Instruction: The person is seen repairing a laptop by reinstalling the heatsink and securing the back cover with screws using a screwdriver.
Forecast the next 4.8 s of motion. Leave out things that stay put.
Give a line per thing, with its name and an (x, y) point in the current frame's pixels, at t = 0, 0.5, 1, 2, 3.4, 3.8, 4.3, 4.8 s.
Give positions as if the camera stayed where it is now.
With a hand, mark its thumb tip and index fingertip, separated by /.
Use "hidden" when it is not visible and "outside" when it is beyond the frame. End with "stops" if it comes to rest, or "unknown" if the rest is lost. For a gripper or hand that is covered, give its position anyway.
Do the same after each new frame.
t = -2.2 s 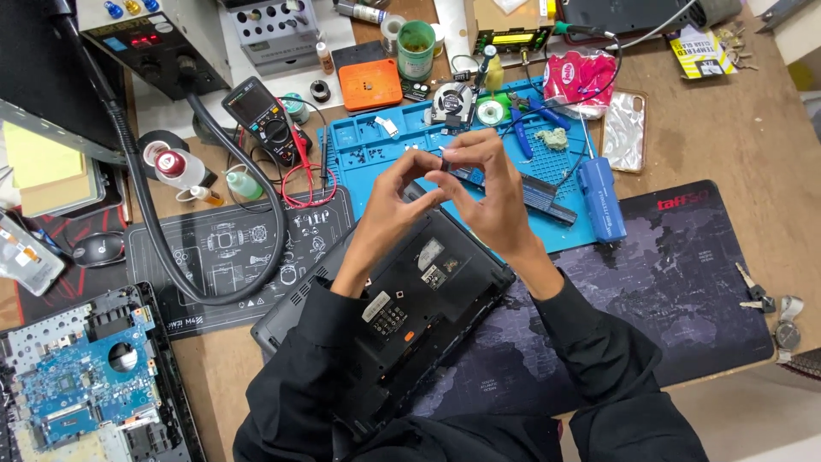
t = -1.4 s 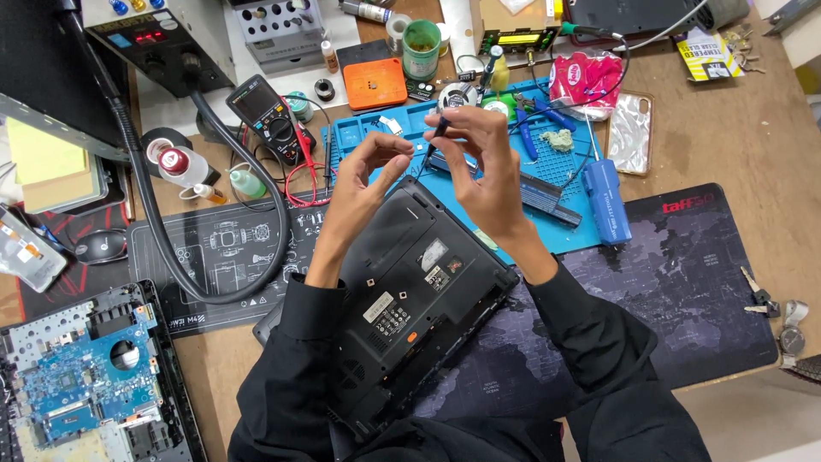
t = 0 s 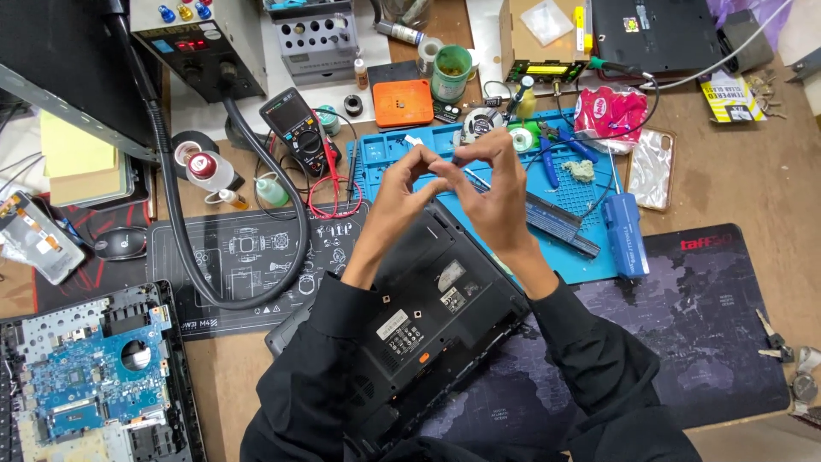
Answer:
blue and black precision screwdriver: (449, 164) (450, 162) (448, 165) (444, 170) (458, 174) (480, 224) (507, 243) (499, 258)
left hand: (452, 178)/(448, 170) (451, 169)/(452, 170) (447, 173)/(449, 171) (440, 173)/(456, 170) (394, 153)/(386, 153) (319, 264)/(317, 272) (272, 336)/(271, 348) (276, 340)/(279, 360)
right hand: (445, 163)/(463, 151) (456, 158)/(458, 144) (445, 163)/(460, 146) (443, 160)/(449, 147) (455, 172)/(443, 150) (451, 234)/(470, 226) (480, 250)/(480, 244) (468, 267)/(509, 276)

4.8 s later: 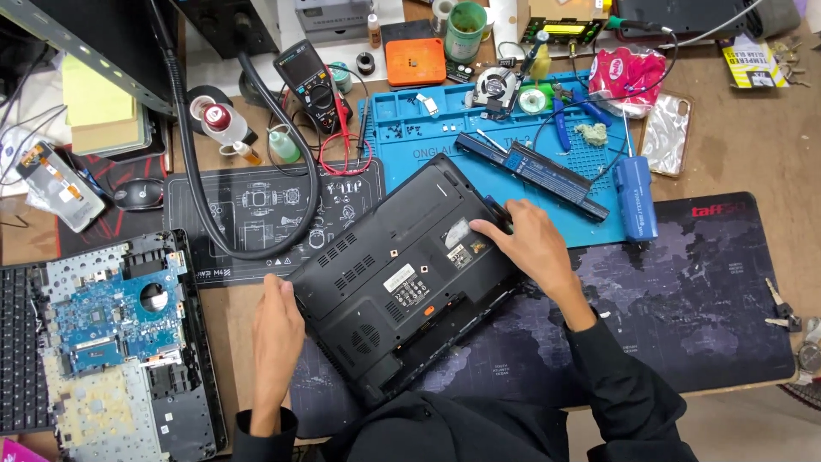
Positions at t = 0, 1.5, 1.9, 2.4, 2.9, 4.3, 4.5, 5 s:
black laptop: (407, 284) (428, 247) stops
blue and black precision screwdriver: (504, 216) (557, 246) (492, 255) (463, 257) (460, 257) (499, 239) (495, 241) (475, 248)
left hand: (285, 286)/(288, 306) (364, 170)/(358, 175) (421, 216)/(424, 213) (419, 219)/(423, 217) (419, 220)/(423, 217) (449, 258)/(451, 231) (451, 266)/(448, 225) (454, 270)/(451, 229)
right hand: (474, 223)/(514, 234) (549, 246)/(536, 238) (485, 257)/(483, 245) (465, 260)/(448, 253) (465, 258)/(447, 255) (508, 238)/(525, 223) (501, 247)/(534, 228) (463, 251)/(491, 244)

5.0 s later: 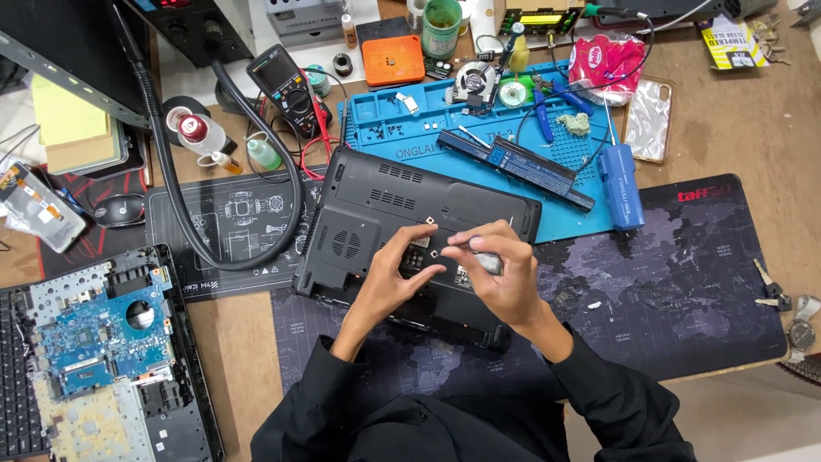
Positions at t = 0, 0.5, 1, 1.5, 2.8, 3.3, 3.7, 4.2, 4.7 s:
blue and black precision screwdriver: (462, 246) (448, 257) (448, 246) (444, 252) (482, 234) (447, 198) stops
left hand: (444, 269)/(438, 228) (453, 261)/(447, 249) (446, 250)/(453, 247) (456, 256)/(449, 254) (378, 198)/(390, 200) (393, 116)/(393, 120) (383, 102)/(387, 99) stops
right hand: (451, 250)/(477, 242) (443, 258)/(456, 255) (443, 254)/(447, 250) (439, 256)/(440, 255) (466, 228)/(451, 220) (420, 207)/(412, 184) stops

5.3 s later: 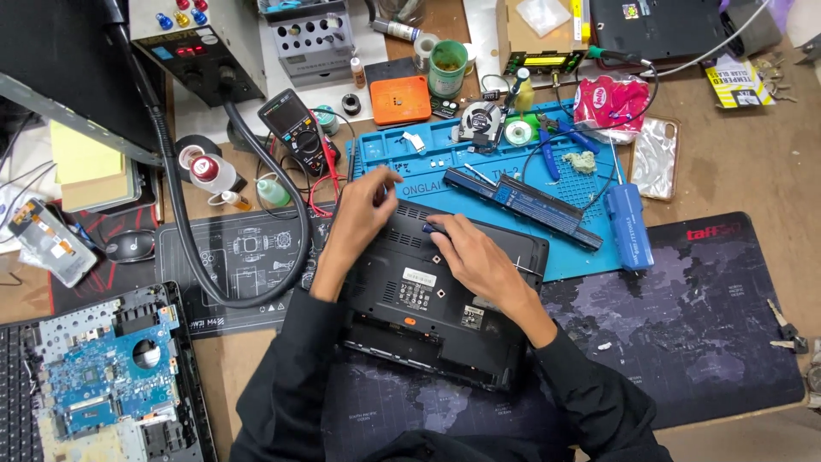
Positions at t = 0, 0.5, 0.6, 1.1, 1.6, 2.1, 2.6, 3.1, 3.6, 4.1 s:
blue and black precision screwdriver: (455, 239) (457, 223) (446, 221) (416, 222) (401, 216) (379, 229) (373, 222) (321, 266) (273, 297) (259, 317)
left hand: (393, 193)/(404, 184) (366, 239)/(373, 236) (360, 240)/(368, 233) (351, 245)/(360, 225) (368, 246)/(369, 224) (334, 244)/(346, 227) (326, 240)/(339, 224) (290, 252)/(301, 234) (263, 282)/(276, 269) (251, 322)/(262, 320)
right hand: (435, 235)/(428, 219) (455, 224)/(462, 207) (454, 219)/(461, 207) (432, 215)/(441, 202) (407, 216)/(417, 178) (389, 225)/(403, 194) (387, 214)/(395, 187) (330, 266)/(333, 237) (282, 302)/(278, 276) (264, 326)/(246, 311)

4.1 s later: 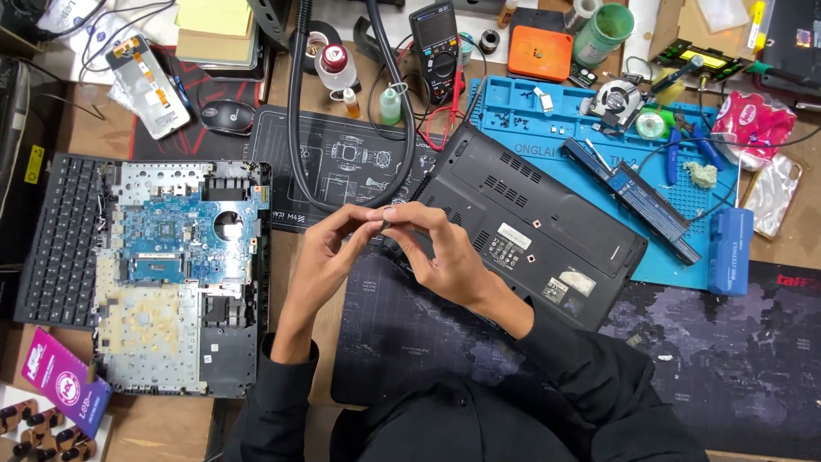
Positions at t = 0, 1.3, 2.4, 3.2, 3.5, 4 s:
blue and black precision screwdriver: (387, 221) (377, 229) (382, 227) (407, 222) (500, 186) (610, 166)
left hand: (373, 224)/(385, 225) (395, 249)/(389, 233) (395, 236)/(399, 240) (415, 233)/(419, 227) (471, 216)/(483, 215) (526, 122)/(524, 122)
right hand: (388, 231)/(387, 208) (377, 239)/(376, 229) (381, 235)/(379, 225) (408, 231)/(414, 206) (500, 183)/(537, 138) (635, 141)/(647, 119)

